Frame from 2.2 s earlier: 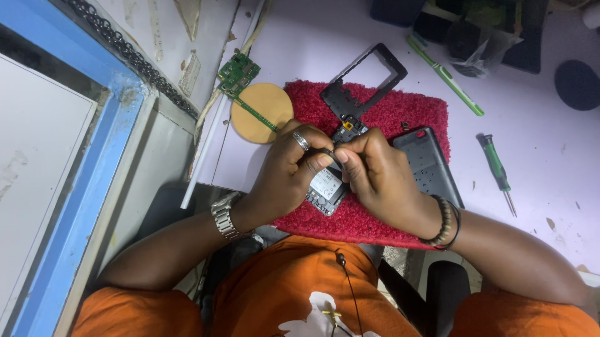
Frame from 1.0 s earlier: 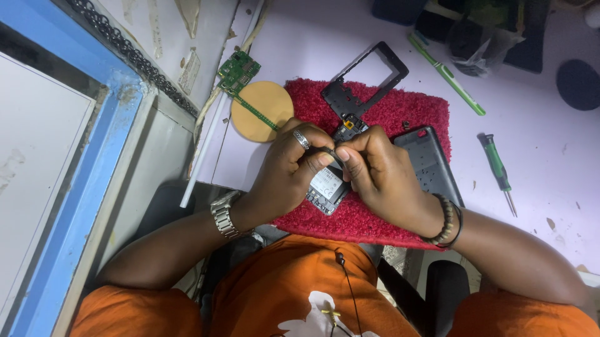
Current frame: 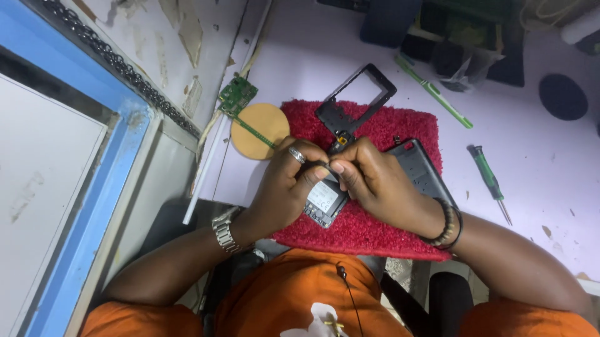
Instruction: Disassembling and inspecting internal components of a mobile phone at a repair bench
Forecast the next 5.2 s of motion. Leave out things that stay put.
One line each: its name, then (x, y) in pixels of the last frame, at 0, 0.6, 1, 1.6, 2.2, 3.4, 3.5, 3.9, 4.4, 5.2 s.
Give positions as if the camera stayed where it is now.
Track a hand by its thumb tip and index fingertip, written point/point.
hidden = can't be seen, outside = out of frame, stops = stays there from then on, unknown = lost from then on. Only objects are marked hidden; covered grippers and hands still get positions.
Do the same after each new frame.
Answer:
right hand: (339, 163)/(338, 164) (341, 162)/(337, 159) (338, 164)/(336, 161) (339, 164)/(336, 160) (337, 168)/(337, 162) (336, 167)/(337, 164) (337, 168)/(338, 165) (336, 167)/(337, 165) (339, 163)/(339, 161) (346, 152)/(339, 153)

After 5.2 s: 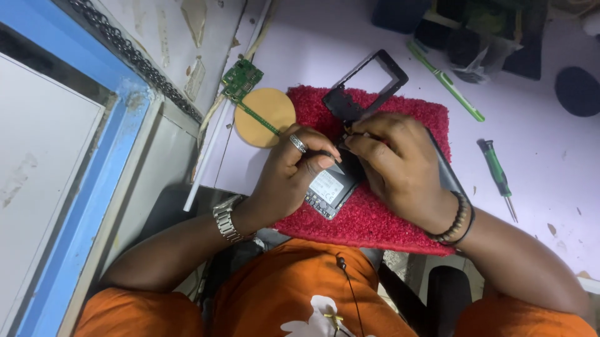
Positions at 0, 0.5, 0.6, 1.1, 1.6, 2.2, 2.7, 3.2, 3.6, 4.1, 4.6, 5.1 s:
black phone battery: (328, 157) (326, 154) (324, 154) (326, 164) (330, 170) stops
left hand: (330, 156)/(335, 151) (328, 159)/(334, 143) (335, 171)/(333, 137) (351, 186)/(345, 137) (338, 187)/(343, 150) (329, 180)/(340, 153) (325, 183)/(339, 161) stops
right hand: (357, 142)/(349, 142) (354, 154)/(352, 150) (354, 153)/(352, 148) (351, 151)/(356, 142) (347, 153)/(354, 147) (343, 156)/(352, 153) (343, 157)/(351, 156) stops

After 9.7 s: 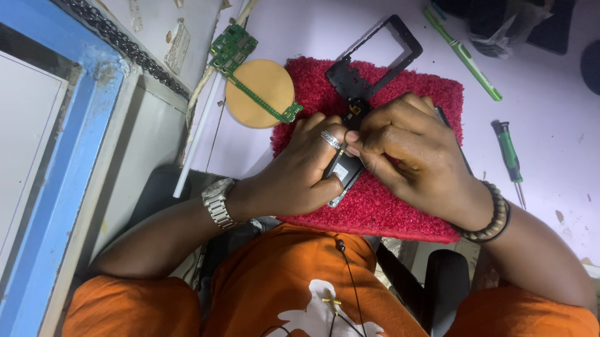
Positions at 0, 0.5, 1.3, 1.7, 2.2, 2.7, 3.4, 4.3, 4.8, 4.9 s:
left hand: (332, 173)/(351, 145) (330, 172)/(351, 143) (327, 172)/(353, 139) (331, 173)/(350, 144) (330, 173)/(351, 147) (331, 172)/(346, 145) (331, 171)/(347, 131) (331, 172)/(349, 145) stops

